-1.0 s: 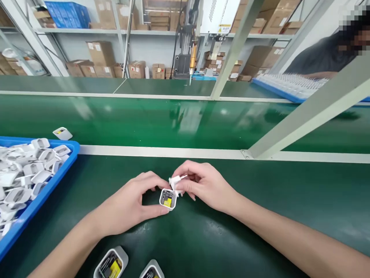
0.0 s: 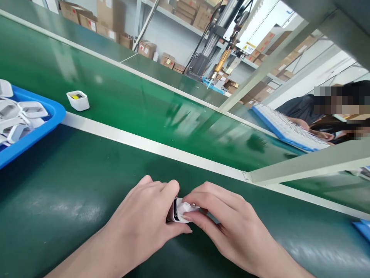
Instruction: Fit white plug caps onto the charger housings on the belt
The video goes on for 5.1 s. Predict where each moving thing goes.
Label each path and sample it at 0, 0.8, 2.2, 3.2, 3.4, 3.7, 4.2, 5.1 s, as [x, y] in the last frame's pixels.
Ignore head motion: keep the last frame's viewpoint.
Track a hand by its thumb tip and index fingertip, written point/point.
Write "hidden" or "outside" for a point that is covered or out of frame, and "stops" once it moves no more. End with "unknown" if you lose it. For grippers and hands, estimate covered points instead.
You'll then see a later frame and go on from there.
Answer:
white charger housing: [179, 212] [175, 208] hidden [332, 253] [332, 253] [332, 253] [332, 253] hidden
white plug cap: [187, 208] [179, 203] hidden [357, 259] [357, 259] [357, 259] [357, 259] hidden
white charger housing: [78, 100] [78, 100] [148, 185] [151, 209] [150, 210] [146, 208] [148, 207] [269, 232]
white plug cap: hidden hidden hidden [174, 187] [168, 193] [155, 200] [157, 201] [283, 226]
left hand: [183, 222]/[167, 212] [180, 215]/[167, 209] outside [155, 216]/[150, 211] [152, 225]/[152, 207] [152, 217]/[147, 213] [151, 219]/[147, 213] [148, 213]/[153, 185]
right hand: [188, 209]/[182, 208] [182, 210]/[179, 214] [131, 177]/[155, 170] [165, 218]/[165, 190] [171, 191]/[160, 193] [150, 213]/[146, 201] [155, 208]/[152, 216] [298, 256]/[312, 260]

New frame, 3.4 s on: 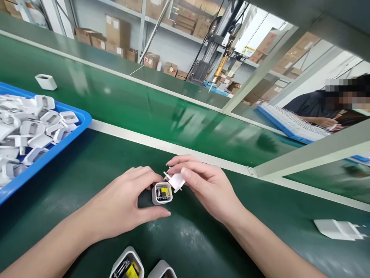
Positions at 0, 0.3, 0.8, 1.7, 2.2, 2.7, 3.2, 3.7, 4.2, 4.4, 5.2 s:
white charger housing: [162, 193] [159, 193] [161, 194] [270, 214] [316, 249] stops
white plug cap: [176, 181] [167, 189] [168, 191] [283, 209] [337, 255] stops
white charger housing: [46, 82] [46, 82] [46, 82] [46, 82] [46, 82] [74, 116] [132, 187] [123, 205] [123, 205] [123, 205] [139, 199]
white charger housing: [162, 271] [162, 271] [162, 271] [162, 271] [162, 271] [175, 242] [167, 234] [167, 223] [167, 229] stops
left hand: [165, 205]/[164, 191] [164, 199]/[160, 196] [164, 200]/[160, 195] [161, 196]/[164, 175] [135, 135]/[131, 125] [140, 113]/[137, 105] [120, 205]/[108, 188] outside [97, 228]/[121, 200] [221, 256]/[253, 240] [141, 213]/[142, 196]
right hand: [179, 171]/[170, 175] [163, 192]/[159, 181] [167, 188]/[165, 194] [295, 231]/[311, 238] [231, 237]/[219, 210] [168, 252]/[154, 227] [169, 248]/[164, 211] [177, 227]/[173, 198] [208, 216]/[193, 197] [222, 217]/[193, 218] [181, 194]/[180, 177]

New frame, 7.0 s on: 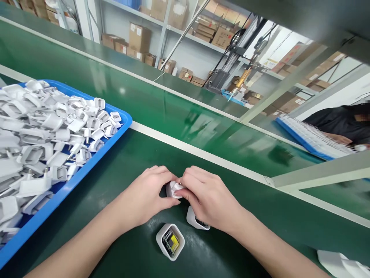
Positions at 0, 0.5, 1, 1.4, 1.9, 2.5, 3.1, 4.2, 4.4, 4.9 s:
white charger housing: [172, 190] [210, 172] [307, 232] [307, 232] [307, 232] [307, 232] [307, 232] hidden hidden hidden
white plug cap: [177, 188] [217, 169] [246, 186] [276, 205] [325, 235] [325, 235] [325, 235] hidden hidden hidden
white charger housing: [198, 219] [198, 219] [198, 219] [200, 214] [217, 219] [199, 198] [195, 197] [297, 235] [308, 236] [308, 236]
white plug cap: hidden hidden hidden hidden [238, 192] [210, 196] [206, 194] [334, 252] hidden hidden
white charger housing: [171, 241] [171, 241] [171, 241] [171, 241] [171, 241] [171, 241] [171, 241] [171, 241] [171, 241] [160, 235]
left hand: [176, 198]/[175, 194] [171, 187]/[175, 173] [105, 170]/[105, 164] [42, 162]/[41, 166] [241, 196]/[237, 167] [202, 204]/[208, 196] [199, 201]/[202, 196] [202, 205]/[199, 200] [203, 202]/[200, 197] [73, 166]/[73, 155]
right hand: [179, 185]/[185, 197] [216, 173]/[225, 183] [280, 211]/[278, 192] [186, 222]/[179, 196] [229, 199]/[226, 177] [206, 198]/[210, 196] [207, 193]/[207, 196] [319, 237]/[333, 239] [311, 235]/[327, 241] [154, 247]/[151, 225]

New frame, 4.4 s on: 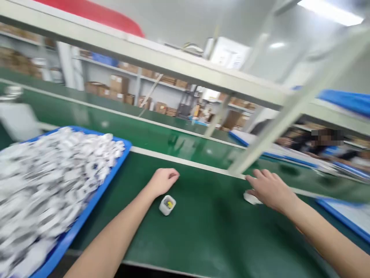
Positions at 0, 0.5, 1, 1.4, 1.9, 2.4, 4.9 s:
white charger housing: [168, 205] [162, 198] [173, 178] [173, 178] [177, 180] [176, 182] hidden
white plug cap: hidden hidden [132, 147] [185, 167] [177, 181] [179, 186] hidden
left hand: [182, 178]/[181, 179] [108, 169]/[105, 164] [137, 149]/[129, 153] [191, 171]/[184, 165] [179, 185]/[174, 183] [179, 186]/[176, 185] unknown
right hand: [234, 183]/[242, 185] [160, 201]/[156, 197] [183, 174]/[183, 162] [189, 171]/[190, 166] [181, 177]/[179, 176] [183, 177]/[180, 178] [134, 127]/[133, 124]

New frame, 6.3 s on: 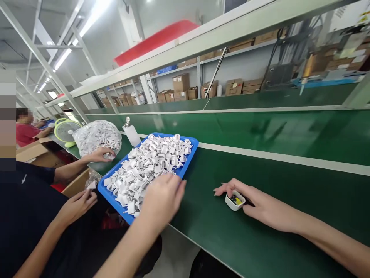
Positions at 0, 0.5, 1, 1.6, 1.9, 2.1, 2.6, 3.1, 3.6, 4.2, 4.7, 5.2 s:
white charger housing: [235, 201] [244, 203] [244, 200] [238, 210] [237, 209] [239, 208] [242, 210] [243, 210] [250, 202] outside stops
white plug cap: hidden hidden [240, 186] [240, 203] [239, 204] [243, 202] [246, 208] [249, 210] [254, 196] hidden hidden hidden
white plug cap: hidden hidden hidden hidden hidden hidden hidden hidden hidden hidden [189, 180] [262, 173]
left hand: [184, 185]/[180, 193] [168, 173]/[170, 177] [251, 205]/[264, 200] [240, 213]/[241, 204] [240, 214]/[239, 207] [243, 213]/[241, 208] [246, 214]/[245, 209] [247, 211]/[245, 209] [250, 216]/[242, 198] [168, 187]/[166, 187] [194, 175]/[194, 172] [239, 146]/[232, 134]
right hand: [248, 210]/[234, 202] [237, 207]/[232, 202] [251, 180]/[240, 183] [242, 195]/[232, 187] [238, 202]/[234, 198] [241, 199]/[245, 200] [245, 203]/[250, 206] [246, 200]/[249, 206] [252, 195]/[262, 203] outside [235, 202]/[223, 185] [260, 165]/[256, 171]

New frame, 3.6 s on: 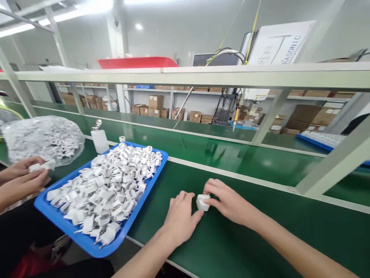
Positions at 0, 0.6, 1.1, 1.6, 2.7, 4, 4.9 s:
white charger housing: [202, 203] [327, 230] stops
white plug cap: [205, 198] hidden hidden hidden [347, 233] stops
white charger housing: [122, 139] [122, 139] [122, 139] [122, 139] [122, 139] [122, 139] [225, 229]
white plug cap: hidden hidden [159, 184] [211, 180] [229, 175] [237, 191] [231, 204]
left hand: [202, 213]/[197, 200] [136, 193]/[134, 194] [164, 180]/[164, 178] [198, 159]/[193, 148] [217, 180]/[212, 174] [236, 222]/[214, 211] [233, 214]/[223, 210]
right hand: [204, 196]/[210, 202] [297, 208]/[289, 196] [194, 201]/[186, 189] [210, 173]/[207, 178] [233, 171]/[228, 174] [236, 191]/[238, 191] [231, 204]/[231, 204]

